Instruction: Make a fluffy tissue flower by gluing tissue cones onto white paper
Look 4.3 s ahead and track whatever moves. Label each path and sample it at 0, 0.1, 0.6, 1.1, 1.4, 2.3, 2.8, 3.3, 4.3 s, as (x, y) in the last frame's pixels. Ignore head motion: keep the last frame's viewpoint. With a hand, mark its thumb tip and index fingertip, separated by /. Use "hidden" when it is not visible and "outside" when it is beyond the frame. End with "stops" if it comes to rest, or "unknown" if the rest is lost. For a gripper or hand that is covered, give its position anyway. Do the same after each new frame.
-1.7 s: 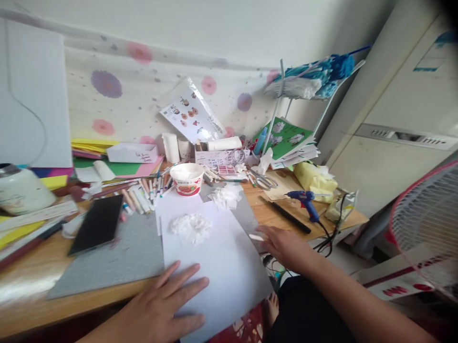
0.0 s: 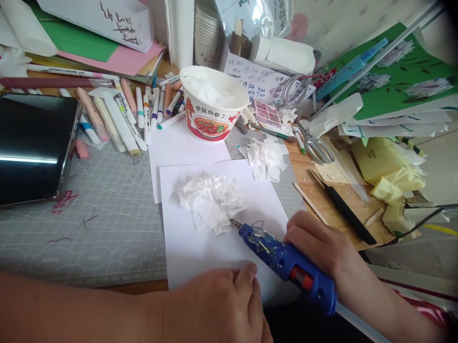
blue hot glue gun: (286, 262) (289, 261) (294, 260) (300, 265) (296, 266) (297, 260) (292, 266) (293, 277) (291, 269)
left hand: (246, 314)/(259, 308) (245, 314)/(259, 310) (247, 320)/(261, 312) (249, 318)/(260, 312) (251, 326)/(260, 315) (253, 328)/(261, 311) (251, 331)/(261, 314) (251, 322)/(263, 310) (251, 319)/(262, 313)
right hand: (287, 244)/(294, 261) (287, 243)/(302, 263) (295, 240)/(309, 262) (295, 242)/(312, 265) (295, 246)/(302, 262) (291, 250)/(294, 253) (290, 246)/(291, 257) (285, 251)/(294, 268) (288, 243)/(297, 266)

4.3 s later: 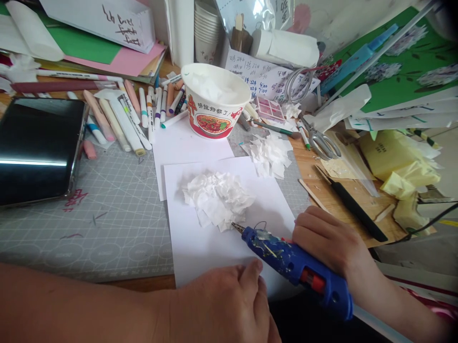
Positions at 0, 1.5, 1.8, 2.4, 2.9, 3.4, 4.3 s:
blue hot glue gun: (297, 265) (307, 250) (293, 257) (295, 249) (300, 264) (309, 261) (306, 255)
left hand: (257, 314)/(268, 308) (251, 313)/(265, 310) (250, 318)/(264, 311) (249, 319)/(264, 314) (251, 319)/(267, 313) (252, 319)/(264, 308) (255, 330)/(263, 310)
right hand: (293, 239)/(303, 262) (294, 247)/(312, 251) (288, 235)/(294, 251) (287, 243)/(307, 253) (288, 248)/(307, 263) (298, 244)/(300, 254) (300, 258)/(302, 258)

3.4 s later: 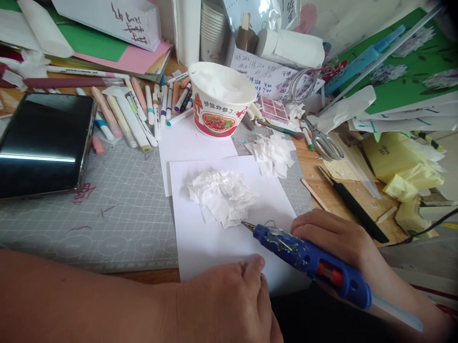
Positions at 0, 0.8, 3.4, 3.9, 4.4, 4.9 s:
blue hot glue gun: (311, 259) (308, 252) (397, 191) stops
wooden craft stick: (315, 194) (315, 194) (280, 166) (364, 187) (296, 175) (289, 177)
small white tissue piece: hidden hidden hidden (316, 206) (275, 210) (274, 214)
left hand: (254, 314)/(265, 303) (256, 325)/(264, 306) unknown
right hand: (301, 242)/(302, 252) (302, 255)/(304, 256) (284, 174)/(280, 169) (329, 211)/(323, 210) (282, 206)/(285, 206) (279, 210)/(282, 213)

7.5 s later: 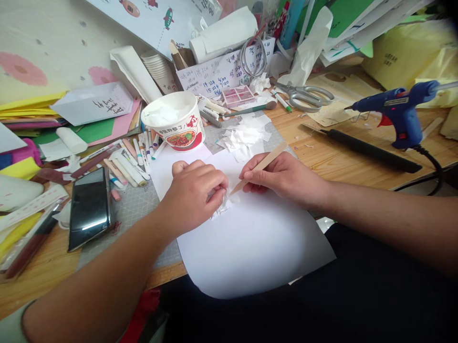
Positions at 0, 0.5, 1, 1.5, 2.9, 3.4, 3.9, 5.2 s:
wooden craft stick: (259, 168) (255, 165) (309, 110) (271, 131) (255, 142) (260, 150) (247, 169) (294, 190)
small white tissue piece: hidden hidden hidden hidden hidden (245, 194) (242, 208) (229, 194)
left hand: (217, 188)/(222, 194) (226, 193)/(226, 201) (219, 185)/(222, 192) (206, 175)/(215, 178) (204, 175)/(213, 176) (216, 192)/(239, 198) (228, 206)/(237, 215) (221, 200)/(224, 208)
right hand: (242, 176)/(243, 183) (239, 174)/(244, 185) (279, 123)/(284, 139) (266, 144)/(262, 139) (261, 147)/(258, 152) (244, 187)/(250, 185) (241, 201)/(243, 203) (256, 195)/(251, 204)

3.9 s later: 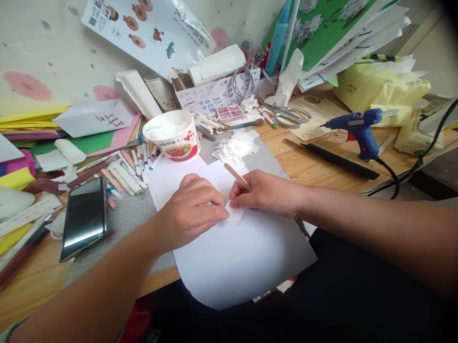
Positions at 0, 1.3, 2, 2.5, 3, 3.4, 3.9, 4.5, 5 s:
wooden craft stick: (238, 177) (274, 194) (248, 181) (249, 182) (264, 159) (267, 121) (261, 143) (245, 189) (235, 172)
small white tissue piece: (233, 212) (222, 199) (220, 205) (219, 206) (221, 198) hidden hidden hidden hidden
left hand: (220, 210)/(228, 218) (215, 206)/(218, 214) (217, 199)/(216, 205) (217, 198)/(217, 203) (217, 199)/(216, 204) (204, 192)/(211, 193) (214, 203)/(214, 210) (216, 206)/(213, 208) (217, 212)/(221, 213)
right hand: (233, 206)/(234, 208) (244, 199)/(240, 208) (230, 189)/(234, 198) (230, 191)/(234, 197) (250, 162)/(251, 171) (266, 133)/(262, 144) (244, 143)/(241, 164) (221, 198)/(226, 206) (212, 181)/(228, 196)

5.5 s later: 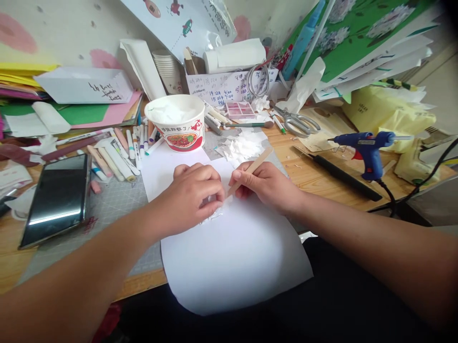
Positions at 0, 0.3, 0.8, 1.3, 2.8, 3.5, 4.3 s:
wooden craft stick: (248, 172) (258, 167) (251, 180) (260, 190) (310, 195) (259, 159) (266, 175)
left hand: (218, 200)/(218, 205) (219, 198)/(218, 203) (218, 199)/(220, 205) (219, 199)/(218, 203) (218, 187)/(218, 190) (206, 181)/(211, 186) (220, 194)/(220, 170)
right hand: (227, 174)/(235, 191) (243, 161)/(243, 181) (227, 182)/(239, 199) (232, 200)/(235, 208) (276, 204)/(271, 209) (256, 169)/(246, 171) (234, 178)/(252, 173)

